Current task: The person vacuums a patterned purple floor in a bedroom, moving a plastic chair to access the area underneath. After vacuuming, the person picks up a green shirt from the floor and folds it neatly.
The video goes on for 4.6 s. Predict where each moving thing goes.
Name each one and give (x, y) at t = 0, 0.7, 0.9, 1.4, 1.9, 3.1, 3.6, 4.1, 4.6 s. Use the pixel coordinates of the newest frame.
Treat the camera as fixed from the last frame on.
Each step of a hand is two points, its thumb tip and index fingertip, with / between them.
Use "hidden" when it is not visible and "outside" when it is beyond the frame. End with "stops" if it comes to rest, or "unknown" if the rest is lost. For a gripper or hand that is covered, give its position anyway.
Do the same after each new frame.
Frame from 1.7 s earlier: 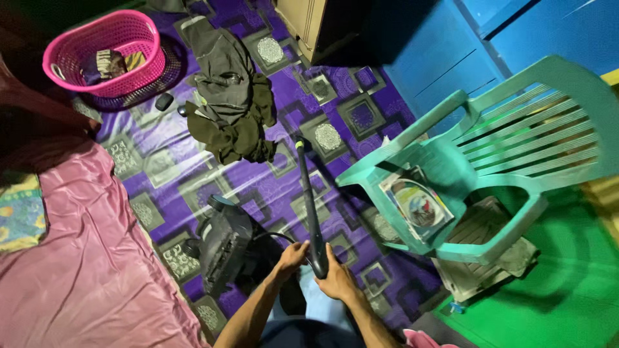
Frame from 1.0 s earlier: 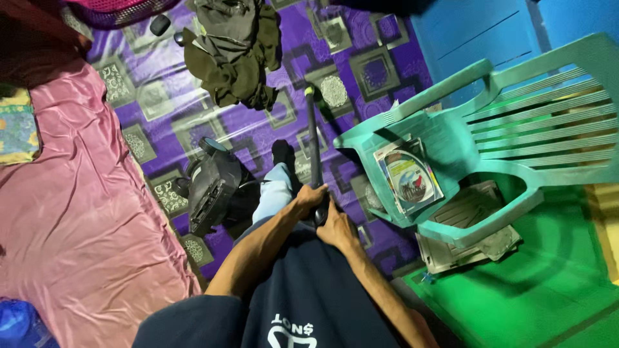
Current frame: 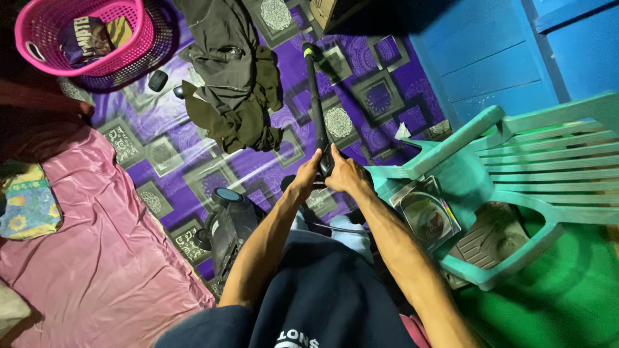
black vacuum wand with yellow-green band: (318, 113) (323, 157) (329, 190) (320, 163) (306, 110) (331, 164) (331, 104) (330, 77) (328, 117)
left hand: (318, 151)/(327, 159) (339, 183)/(337, 195) (354, 223)/(350, 231) (343, 198)/(339, 206) (319, 143)/(321, 147) (347, 204)/(337, 212) (340, 141)/(335, 139) (330, 119)/(325, 117) (333, 143)/(332, 145)
right hand: (332, 180)/(336, 141) (335, 235)/(348, 193) (347, 277)/(359, 232) (343, 250)/(350, 207) (326, 183)/(331, 144) (346, 248)/(356, 208) (343, 175)/(352, 139) (340, 144)/(345, 110) (332, 187)/(347, 149)

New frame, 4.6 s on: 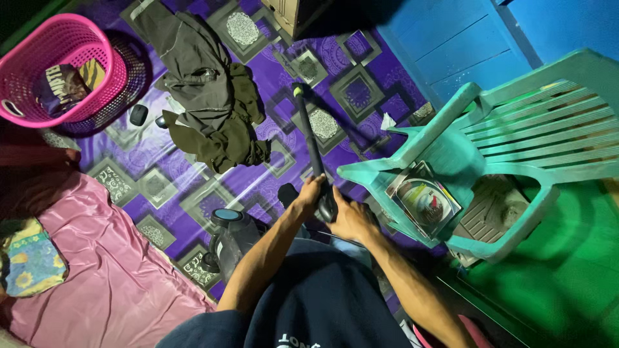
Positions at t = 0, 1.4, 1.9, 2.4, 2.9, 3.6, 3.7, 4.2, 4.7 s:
black vacuum wand with yellow-green band: (313, 152) (287, 115) (299, 141) (318, 208) (344, 284) (340, 263) (336, 249) (325, 205) (330, 218)
left hand: (324, 173)/(325, 174) (302, 144)/(307, 147) (313, 163)/(313, 165) (334, 224)/(328, 221) (372, 304)/(366, 299) (361, 287)/(356, 280) (355, 272)/(352, 267) (327, 228)/(336, 231) (339, 237)/(345, 241)
right hand: (329, 225)/(337, 184) (317, 179)/(312, 142) (332, 205)/(325, 168) (353, 284)/(348, 240) outside/(382, 326) outside/(371, 307) (365, 337)/(366, 289) (347, 271)/(345, 229) (359, 291)/(356, 245)

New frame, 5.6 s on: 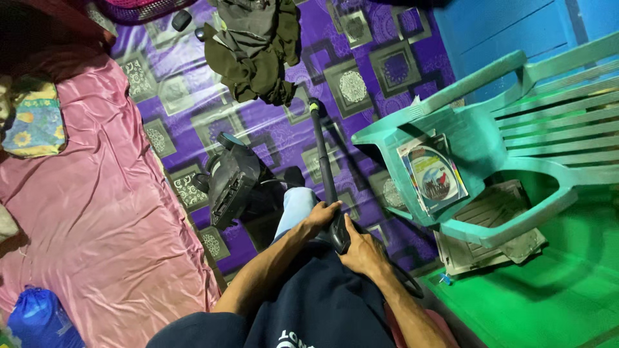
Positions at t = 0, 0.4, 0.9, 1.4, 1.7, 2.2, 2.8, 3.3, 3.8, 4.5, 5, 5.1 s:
black vacuum wand with yellow-green band: (325, 172) (313, 143) (309, 120) (311, 146) (317, 187) (325, 215) (339, 154) (349, 108) (347, 130) (351, 174) (364, 121) (365, 114)
left hand: (339, 202)/(335, 211) (328, 176)/(327, 182) (320, 145)/(320, 151) (323, 166)/(321, 168) (329, 208)/(326, 207) (338, 247)/(329, 235) (341, 181)/(331, 171) (333, 150)/(336, 154) (335, 164)/(338, 170) (353, 210)/(344, 212) (352, 158)/(351, 160) (348, 152)/(350, 156)
right hand: (337, 253)/(349, 210) (323, 214)/(334, 177) (311, 183)/(325, 146) (316, 216)/(331, 176) (318, 267)/(337, 222) (320, 308)/(344, 266) (330, 225)/(350, 192) (339, 172)/(358, 140) (339, 195)/(361, 160) (335, 244)/(360, 216) (349, 185)/(370, 157) (352, 178)/(371, 149)

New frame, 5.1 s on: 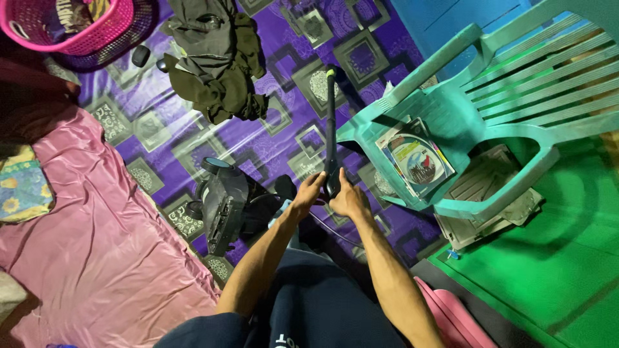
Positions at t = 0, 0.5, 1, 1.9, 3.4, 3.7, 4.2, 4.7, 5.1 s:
black vacuum wand with yellow-green band: (331, 131) (328, 125) (319, 187) (307, 219) (292, 150) (294, 195) (289, 177) (274, 135) (273, 138)
left hand: (323, 174)/(327, 175) (315, 176)/(318, 178) (315, 207)/(327, 210) (325, 245)/(323, 248) (306, 167)/(309, 176) (314, 207)/(307, 215) (307, 196)/(301, 194) (284, 172)/(282, 168) (284, 168)/(284, 166)
right hand: (332, 201)/(345, 166) (330, 186)/(347, 148) (326, 266)/(340, 219) (322, 310)/(331, 266) (309, 220)/(316, 176) (309, 283)/(317, 233) (303, 266)/(306, 225) (293, 207)/(289, 171) (296, 208)/(293, 169)

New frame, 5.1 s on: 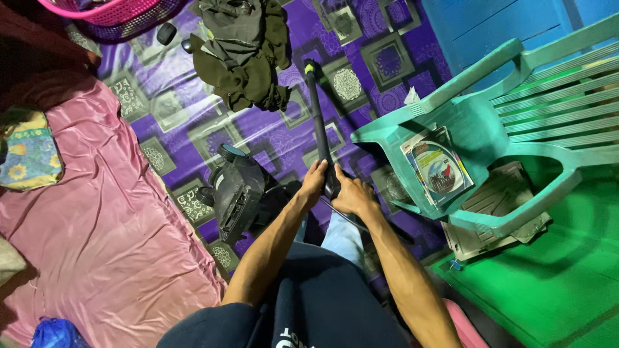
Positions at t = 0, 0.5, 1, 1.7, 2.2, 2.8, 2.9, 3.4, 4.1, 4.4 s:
black vacuum wand with yellow-green band: (320, 130) (330, 179) (326, 173) (310, 112) (312, 137) (323, 209) (324, 226) (329, 271) (339, 196) (347, 176)
left hand: (325, 161)/(322, 159) (349, 203)/(350, 211) (345, 201)/(340, 208) (320, 144)/(322, 152) (323, 166)/(327, 175) (333, 236)/(332, 242) (337, 255)/(332, 259) (344, 307)/(336, 312) (328, 233)/(331, 239) (313, 229)/(318, 234)
right hand: (338, 202)/(339, 162) (349, 264)/(357, 216) (347, 260)/(352, 215) (328, 182)/(328, 145) (335, 210)/(331, 173) (336, 299)/(341, 253) (333, 320)/(343, 271) outside/(349, 330) (336, 272)/(348, 235) (345, 241)/(358, 204)

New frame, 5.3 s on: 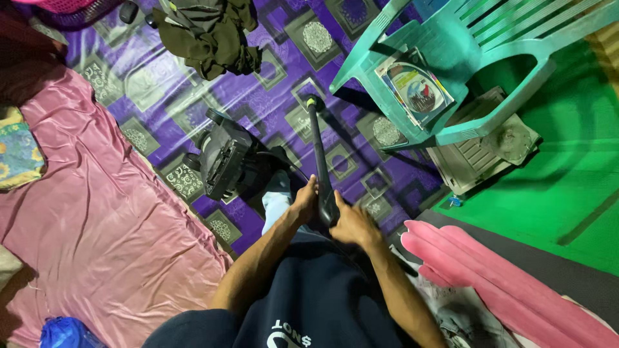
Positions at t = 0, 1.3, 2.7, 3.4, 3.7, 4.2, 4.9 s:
black vacuum wand with yellow-green band: (320, 159) (315, 94) (307, 154) (295, 130) (282, 104) (276, 63) (297, 126)
left hand: (315, 177)/(325, 187) (310, 152)/(311, 147) (322, 171)/(325, 186) (307, 148)/(311, 161) (293, 123)/(300, 137) (285, 95)/(293, 106) (317, 146)/(301, 145)
right hand: (335, 230)/(340, 187) (324, 159)/(331, 125) (323, 228)/(333, 184) (297, 196)/(312, 160) (284, 164)/(297, 125) (281, 119)/(290, 82) (298, 182)/(317, 148)

